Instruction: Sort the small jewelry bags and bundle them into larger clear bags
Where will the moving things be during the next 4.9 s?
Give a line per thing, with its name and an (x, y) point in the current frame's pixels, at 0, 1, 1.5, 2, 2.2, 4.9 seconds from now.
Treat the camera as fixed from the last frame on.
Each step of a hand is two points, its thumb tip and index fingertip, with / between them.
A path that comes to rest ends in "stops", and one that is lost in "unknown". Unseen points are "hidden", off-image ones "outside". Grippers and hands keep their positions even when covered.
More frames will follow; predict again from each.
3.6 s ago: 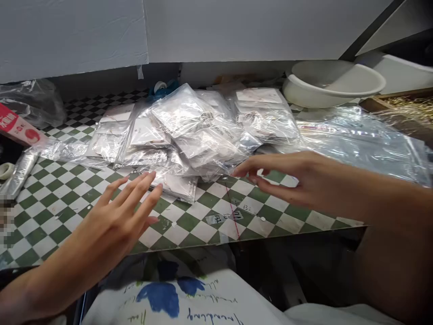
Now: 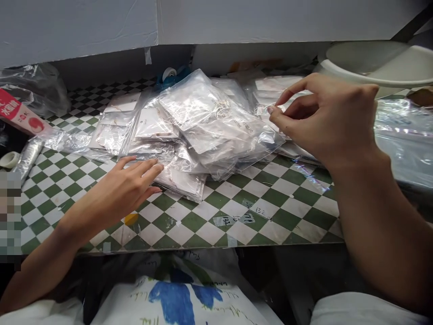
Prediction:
small clear bag with bracelet card: hidden (73, 179) (69, 176) (167, 159) (177, 174) (82, 164)
clear bag of jewelry packets with printed warning: (210, 122) (210, 122) (210, 122) (210, 122) (210, 122) (221, 119)
left hand: (161, 188)/(165, 168) (98, 178)/(72, 159) (84, 183)/(86, 161) (142, 135)/(158, 134) (165, 160)/(162, 150) (181, 157)/(175, 139)
right hand: (268, 114)/(275, 110) (256, 121)/(265, 115) (258, 120)/(267, 113) (236, 113)/(224, 109) (188, 167)/(186, 153) unknown

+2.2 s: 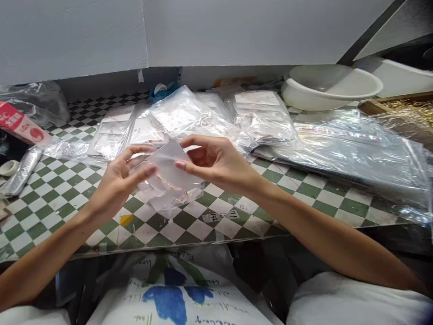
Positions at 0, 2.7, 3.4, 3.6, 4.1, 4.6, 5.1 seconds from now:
small clear bag with bracelet card: (169, 176) (82, 169) stops
clear bag of jewelry packets with printed warning: (189, 117) (204, 127) (132, 133) (141, 140) (156, 157) (158, 161) (160, 164)
clear bag of jewelry packets with printed warning: (206, 105) (206, 105) (206, 105) (199, 109) (232, 62) (245, 61) (207, 89)
left hand: (156, 162)/(155, 154) (170, 159)/(165, 145) (111, 119)/(112, 122) (115, 123)/(114, 126) (133, 147)/(133, 143) unknown

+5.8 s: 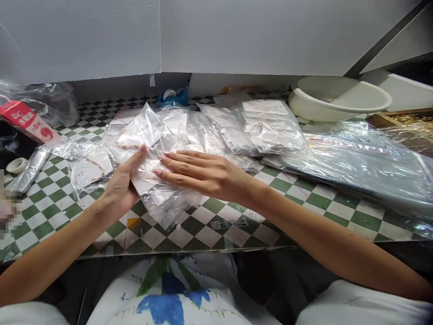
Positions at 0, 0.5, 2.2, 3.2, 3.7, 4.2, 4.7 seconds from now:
small clear bag with bracelet card: (91, 170) (91, 170) (91, 170) (91, 170) (105, 166) (119, 162) (134, 157)
clear bag of jewelry packets with printed warning: (159, 167) (171, 156) (232, 119) (222, 122) stops
left hand: (147, 143)/(150, 149) (155, 150)/(149, 153) (170, 167)/(170, 162) unknown
right hand: (178, 178)/(152, 181) (212, 131)/(228, 122) (229, 117)/(244, 117) (239, 99)/(249, 103) (245, 112)/(245, 110) (246, 101)/(243, 95) (224, 119)/(219, 116)

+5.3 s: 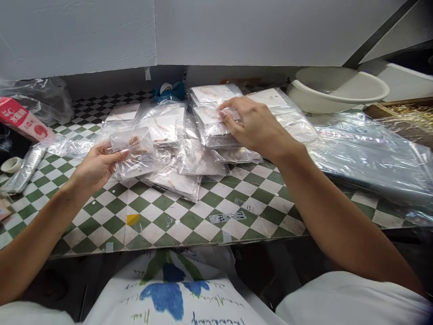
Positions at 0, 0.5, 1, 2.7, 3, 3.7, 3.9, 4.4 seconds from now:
small clear bag with bracelet card: (131, 153) (131, 152) (131, 154) (61, 148) stops
clear bag of jewelry packets with printed warning: (218, 115) (218, 115) (218, 115) (263, 83) (166, 164) (157, 159) (155, 158) hidden
clear bag of jewelry packets with printed warning: hidden hidden hidden hidden (230, 105) (223, 125) (223, 126) (226, 112)
left hand: (133, 150)/(134, 141) (133, 149)/(130, 147) (131, 151)/(128, 150) (115, 125)/(122, 127) (148, 152)/(129, 147) unknown
right hand: (221, 113)/(216, 116) (221, 113)/(216, 116) (221, 113)/(216, 116) (290, 58)/(286, 55) (188, 130)/(191, 134) (222, 116)/(231, 108) (223, 116)/(228, 107) (244, 99)/(234, 89)

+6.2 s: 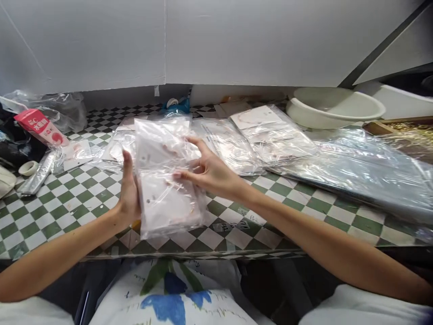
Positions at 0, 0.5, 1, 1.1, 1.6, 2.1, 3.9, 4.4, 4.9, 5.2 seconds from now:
clear bag of jewelry packets with printed warning: (169, 176) (160, 163) (163, 169) hidden hidden hidden hidden hidden hidden hidden
clear bag of bracelet cards: (229, 144) (211, 146) (210, 95) (175, 157) (170, 168) (178, 170) hidden hidden hidden hidden
clear bag of bracelet cards: (271, 134) (271, 134) (271, 134) (271, 134) (259, 133) (276, 73) hidden hidden hidden hidden
clear bag of jewelry packets with printed warning: hidden hidden hidden hidden hidden (286, 164) (194, 165) (205, 169) (284, 136) (281, 141)
clear bag of jewelry packets: (208, 165) (208, 165) (208, 165) (208, 165) (208, 165) (208, 165) (208, 165) (208, 165) (208, 165) (214, 156)
left hand: (143, 148)/(158, 156) (145, 145)/(146, 150) (153, 150)/(152, 156) (145, 146)/(157, 151) (147, 151)/(148, 152) (164, 165)/(156, 165) (163, 164)/(158, 167) (181, 143)/(183, 142) (252, 114)/(245, 134) (220, 179)/(211, 148)
right hand: (170, 176)/(181, 138) (201, 150)/(217, 127) (224, 115)/(216, 133) (182, 149)/(190, 163) (244, 126)/(275, 111) (274, 78)/(262, 76) (206, 140)/(210, 119) (213, 166)/(219, 118) (266, 125)/(271, 121) (260, 130)/(262, 113)

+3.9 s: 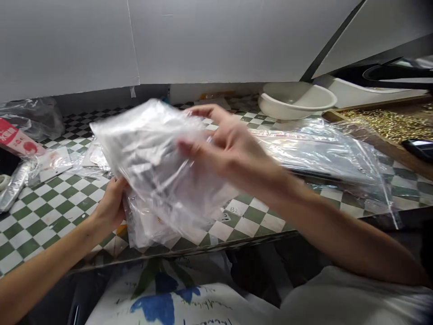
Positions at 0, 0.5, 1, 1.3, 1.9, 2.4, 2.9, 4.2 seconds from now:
clear bag of jewelry packets with printed warning: (166, 167) (180, 169) (254, 131) (252, 135) (242, 158) stops
clear bag of jewelry packets: hidden hidden (188, 162) (192, 155) (297, 87) (265, 129) (265, 129) hidden
clear zip bag of bracelet cards: hidden hidden (147, 135) (147, 135) (150, 143) (148, 122) (270, 73) (263, 125)
clear bag of jewelry packets: hidden hidden hidden hidden hidden (132, 163) (138, 153) (182, 137)
left hand: (142, 168)/(140, 171) (153, 146)/(159, 144) (224, 112)/(220, 131) (201, 177)/(191, 146) (190, 121)/(176, 102) (144, 114)/(151, 122) (173, 130)/(149, 115) unknown
right hand: (172, 143)/(178, 121) (185, 167)/(191, 118) (238, 121)/(244, 117) (234, 126)/(235, 110) (273, 59)/(255, 80) (273, 131)/(264, 105) (279, 79)/(266, 67) (193, 167)/(180, 167)

